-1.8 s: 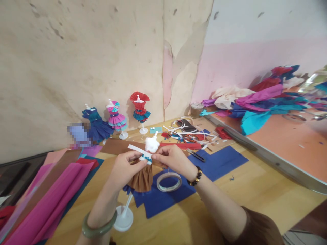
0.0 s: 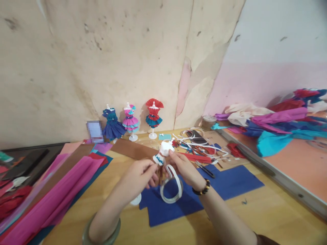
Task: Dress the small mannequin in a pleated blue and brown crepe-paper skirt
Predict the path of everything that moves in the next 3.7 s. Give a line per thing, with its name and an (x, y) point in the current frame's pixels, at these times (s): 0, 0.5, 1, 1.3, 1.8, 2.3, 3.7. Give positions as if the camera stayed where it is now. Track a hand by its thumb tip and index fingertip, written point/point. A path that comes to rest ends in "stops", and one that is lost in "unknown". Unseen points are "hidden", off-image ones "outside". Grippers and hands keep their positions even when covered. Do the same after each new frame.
small white mannequin with brown skirt: (157, 167) (157, 158) (156, 158) (156, 159) (154, 158) (148, 154) (149, 155)
roll of white tape: (171, 189) (174, 192) (170, 193) (169, 192) (170, 191) (168, 192) (165, 195)
small black snips: (205, 170) (205, 170) (205, 170) (205, 170) (205, 170) (201, 165) (171, 169)
left hand: (159, 166)/(161, 177) (174, 168)/(177, 172) (165, 154)/(170, 159) (173, 165)/(172, 167) (171, 167)/(171, 166) (166, 163)/(166, 163) (166, 165)/(165, 167)
right hand: (167, 150)/(163, 160) (170, 149)/(166, 153) (170, 152)/(165, 153) (171, 157)/(167, 159) (178, 163)/(173, 158) (199, 166)/(196, 162) (175, 169)/(178, 178)

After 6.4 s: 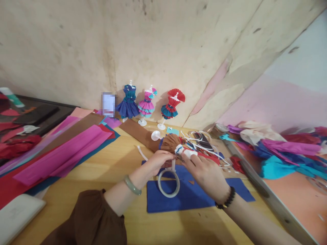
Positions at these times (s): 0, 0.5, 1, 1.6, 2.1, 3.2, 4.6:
small white mannequin with brown skirt: (173, 144) (178, 152) stops
roll of white tape: (169, 183) (170, 182) (177, 185) (181, 200) (204, 212) (232, 168) (245, 184)
small black snips: (180, 158) (212, 168) (215, 175) (215, 175) (215, 175) (215, 175) hidden
left hand: (179, 158)/(176, 159) (173, 152)/(175, 153) (183, 155)/(184, 157) (185, 155)/(182, 154) (175, 148)/(175, 144) (170, 160)/(172, 155) (168, 156)/(172, 156)
right hand: (186, 162)/(183, 154) (209, 169)/(208, 168) (183, 175)/(181, 166) (179, 181)/(178, 183) (208, 184)/(205, 188) (228, 165)/(228, 160) (198, 162)/(199, 159)

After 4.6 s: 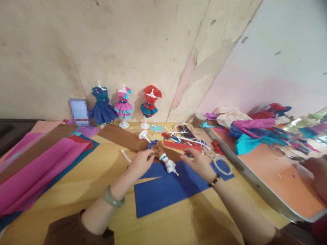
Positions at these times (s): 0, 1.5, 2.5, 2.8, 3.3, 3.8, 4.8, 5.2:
small white mannequin with brown skirt: (160, 152) (149, 150) (137, 138) (141, 146) (134, 142) (119, 133) (129, 138) (137, 159)
blue crepe-paper strip: (155, 171) (155, 171) (160, 168) (174, 173) (180, 185) stops
white tape backing strip: (126, 156) (126, 156) (126, 156) (126, 156) (126, 156) (150, 168) (160, 173) hidden
left hand: (153, 156)/(157, 155) (154, 154)/(161, 144) (144, 142)/(138, 124) (141, 136)/(128, 120) (133, 130)/(120, 118) (117, 124)/(102, 114) (129, 130)/(120, 120) (137, 138)/(139, 130)
right hand: (182, 156)/(183, 152) (175, 150)/(172, 139) (181, 164)/(172, 155) (182, 171)/(175, 156) (166, 177)/(161, 171) (167, 160)/(164, 164) (156, 170)/(154, 174) (159, 146)/(156, 140)

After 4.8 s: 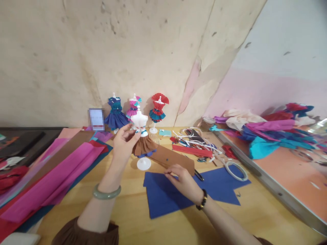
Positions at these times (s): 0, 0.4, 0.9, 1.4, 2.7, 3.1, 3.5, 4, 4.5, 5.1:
small white mannequin with brown skirt: (142, 141) (150, 159) (167, 170) (166, 166) (173, 182) (163, 163) (138, 144) (138, 144) (150, 149) (159, 152)
blue crepe-paper strip: (216, 186) (216, 186) (216, 186) (216, 186) (216, 186) (216, 186) (216, 186) (169, 186) (170, 174) (178, 165)
left hand: (141, 133)/(133, 125) (149, 141)/(150, 134) (165, 151)/(167, 146) (170, 156)/(167, 150) (170, 163)/(165, 160) (168, 156)/(161, 138) (143, 136)/(131, 122) (142, 138)/(134, 125) (152, 143)/(148, 132) (159, 149)/(155, 147)
right hand: (167, 172)/(165, 175) (170, 147)/(166, 142) (170, 142)/(168, 133) (171, 136)/(172, 133) (182, 149)/(176, 143) (173, 144)/(174, 138) (161, 165)/(160, 156) (153, 180)/(150, 181) (159, 167)/(157, 157) (167, 152)/(168, 147)

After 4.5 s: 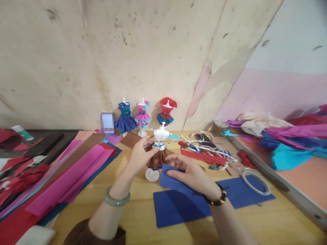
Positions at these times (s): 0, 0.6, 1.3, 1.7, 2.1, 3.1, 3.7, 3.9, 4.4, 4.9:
small white mannequin with brown skirt: (158, 154) (168, 157) (170, 156) (169, 155) (168, 156) (170, 156) stops
blue crepe-paper strip: (179, 182) (192, 172) (190, 169) (190, 169) (189, 169) (188, 164) (188, 161) (187, 162) (187, 166) (187, 167)
left hand: (160, 147)/(156, 136) (167, 153)/(163, 152) (169, 155)/(167, 154) (169, 154)/(171, 153) (169, 153)/(169, 154) (171, 154)/(171, 155) stops
right hand: (167, 173)/(165, 162) (175, 158)/(176, 152) (176, 158)/(183, 153) (176, 158)/(182, 151) (175, 158)/(178, 152) (177, 156)/(177, 158) (177, 154)/(176, 156) stops

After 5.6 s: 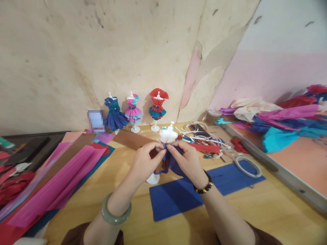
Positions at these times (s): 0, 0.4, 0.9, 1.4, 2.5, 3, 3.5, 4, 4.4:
left hand: (164, 150)/(165, 151) (165, 150)/(166, 150) (166, 151)/(163, 154) (167, 150)/(158, 153) (164, 149)/(157, 147) (162, 148)/(161, 147) (163, 149)/(165, 146) (164, 150)/(163, 143) (165, 150)/(163, 142)
right hand: (168, 146)/(168, 151) (168, 146)/(167, 150) (168, 145)/(169, 151) (168, 146)/(170, 151) (169, 153)/(168, 151) (171, 159)/(171, 157) (171, 151)/(170, 154) stops

